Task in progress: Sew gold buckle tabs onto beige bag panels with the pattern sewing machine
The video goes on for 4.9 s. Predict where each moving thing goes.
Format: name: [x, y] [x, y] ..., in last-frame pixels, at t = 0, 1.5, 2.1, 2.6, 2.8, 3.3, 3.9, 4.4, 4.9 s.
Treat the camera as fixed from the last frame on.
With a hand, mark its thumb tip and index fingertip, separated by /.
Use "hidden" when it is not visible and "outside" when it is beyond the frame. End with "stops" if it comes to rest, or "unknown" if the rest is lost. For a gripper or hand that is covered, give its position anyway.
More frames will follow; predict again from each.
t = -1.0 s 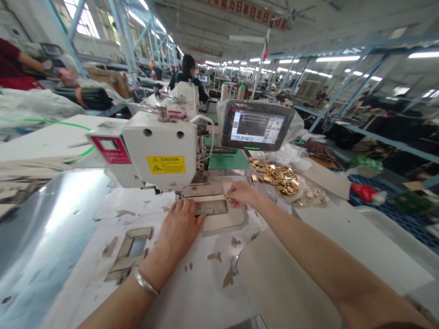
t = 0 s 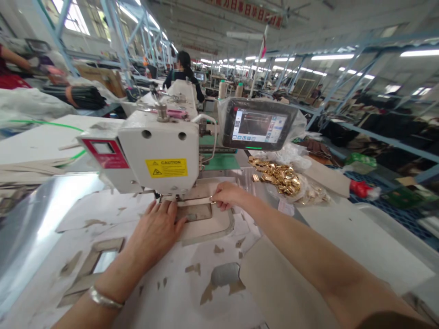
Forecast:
beige bag panel: [209, 225] [218, 213] [221, 218] [285, 187] [413, 229] hidden hidden hidden hidden
beige bag panel: [285, 291] [285, 291] [285, 291] [293, 299] [284, 294] [261, 273] [246, 219] [230, 213] [216, 214]
beige strap tab: [194, 202] [205, 196] [207, 198] [278, 185] [401, 220] hidden hidden hidden hidden
gold buckle: [213, 200] [228, 194] [229, 196] hidden hidden hidden hidden hidden hidden
left hand: [185, 217]/[178, 208] [221, 247]/[223, 232] [271, 262]/[265, 246] [244, 255]/[251, 261] [241, 255]/[251, 259] [222, 233]/[222, 231] [231, 268]/[230, 242] [231, 266]/[223, 235] [222, 258]/[208, 228]
right hand: [212, 200]/[215, 201] [226, 194]/[229, 194] [228, 197]/[231, 197] [308, 184]/[311, 187] outside [282, 236]/[278, 232] [266, 200]/[259, 198] [245, 196]/[242, 194] [231, 193]/[230, 192]

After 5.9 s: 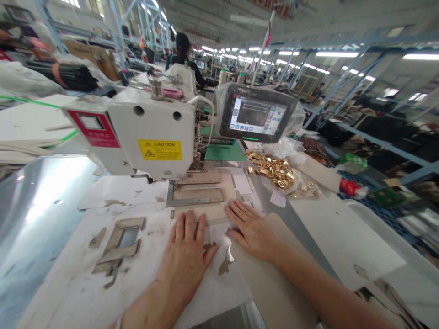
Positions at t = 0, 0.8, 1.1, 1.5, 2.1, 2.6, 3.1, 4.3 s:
beige strap tab: hidden hidden hidden hidden hidden outside [190, 205] [211, 199]
left hand: [211, 244]/[202, 217] [205, 241]/[202, 219] [205, 239]/[201, 219] [198, 237]/[197, 230] outside outside [178, 213]/[179, 215] [205, 209]/[211, 207]
right hand: [229, 232]/[224, 209] [233, 229]/[229, 211] [235, 194]/[231, 181] [252, 169]/[242, 164] [253, 174]/[248, 174] [250, 168]/[249, 170] [218, 197]/[218, 195] [222, 199]/[216, 194]

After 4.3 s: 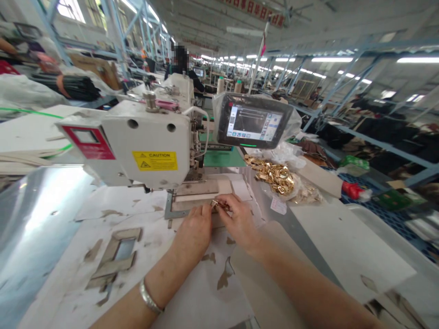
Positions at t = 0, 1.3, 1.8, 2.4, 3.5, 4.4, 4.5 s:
beige bag panel: [202, 203] [202, 203] [202, 203] [202, 203] [202, 203] [223, 219] [222, 219]
beige strap tab: [210, 207] [208, 196] [210, 196] [212, 194] [210, 196] [203, 196] [203, 197]
gold buckle: [216, 204] [219, 193] [219, 195] [223, 192] [220, 195] [224, 197] [224, 198]
left hand: [203, 218]/[210, 216] [206, 212]/[203, 196] [207, 213]/[203, 197] [207, 213]/[204, 197] [207, 212]/[205, 197] [195, 215]/[188, 204] [194, 215]/[188, 204]
right hand: [221, 208]/[215, 203] [214, 193]/[217, 195] [215, 196]/[222, 199] [217, 194]/[223, 191] [219, 198]/[223, 196] stops

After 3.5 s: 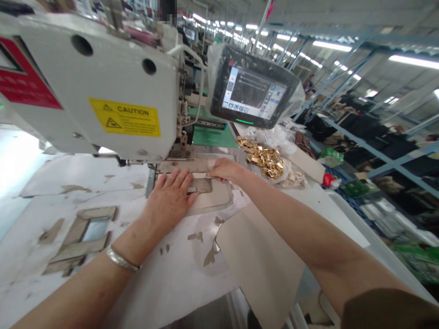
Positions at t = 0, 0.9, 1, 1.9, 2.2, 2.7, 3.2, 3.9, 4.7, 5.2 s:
beige bag panel: [211, 197] [208, 198] [209, 198] [161, 203] [159, 198] [188, 195] [199, 190] [209, 194] [419, 309] hidden
beige bag panel: [261, 265] [261, 265] [261, 265] [261, 265] [261, 265] [261, 265] [261, 265] [279, 277] [214, 247] [201, 219]
beige strap tab: [199, 175] [191, 175] [191, 176] [144, 177] [137, 173] [173, 172] [185, 171] [195, 172] hidden hidden
gold buckle: [210, 175] [214, 177] [214, 178] [172, 179] [166, 173] [196, 173] [212, 173] [221, 171] hidden hidden
left hand: [194, 192]/[193, 176] [181, 194]/[173, 182] [179, 194]/[173, 183] [131, 194]/[120, 190] [129, 191]/[117, 182] [154, 198]/[151, 182] [213, 218]/[208, 217] [241, 236]/[244, 225] [167, 210]/[180, 210] [199, 252]/[207, 236]
right hand: [208, 178]/[213, 176] [210, 177]/[213, 177] [210, 176]/[213, 177] [173, 181]/[173, 183] [165, 177]/[166, 179] [194, 173]/[193, 175] [210, 172]/[211, 173] [219, 171]/[221, 170] [261, 235]/[252, 208] [214, 182]/[211, 170]

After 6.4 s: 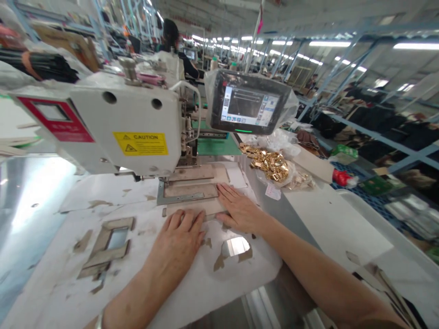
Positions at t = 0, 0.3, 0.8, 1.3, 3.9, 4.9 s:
gold buckle: hidden hidden hidden hidden [219, 195] [212, 201]
right hand: [217, 218]/[216, 193] [218, 228]/[215, 200] [228, 227]/[224, 211] [231, 206]/[228, 205] [215, 194]/[216, 196] [215, 212]/[204, 195]

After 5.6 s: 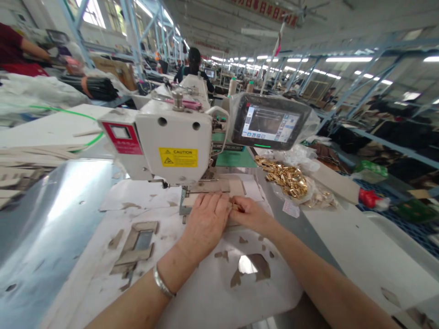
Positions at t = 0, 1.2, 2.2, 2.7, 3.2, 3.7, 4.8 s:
gold buckle: [234, 205] [226, 192] [232, 194] [232, 194] [232, 187] [234, 190] [233, 194]
left hand: [226, 210]/[228, 197] [217, 213]/[207, 194] [215, 211]/[208, 195] [215, 211]/[208, 195] [215, 212]/[209, 197] [215, 211]/[209, 199] [228, 214]/[220, 197]
right hand: [225, 214]/[231, 212] [222, 194]/[228, 194] [227, 196]/[233, 196] [230, 196]/[234, 196] [230, 190]/[234, 190] [232, 192]/[234, 190] [232, 195]/[234, 192]

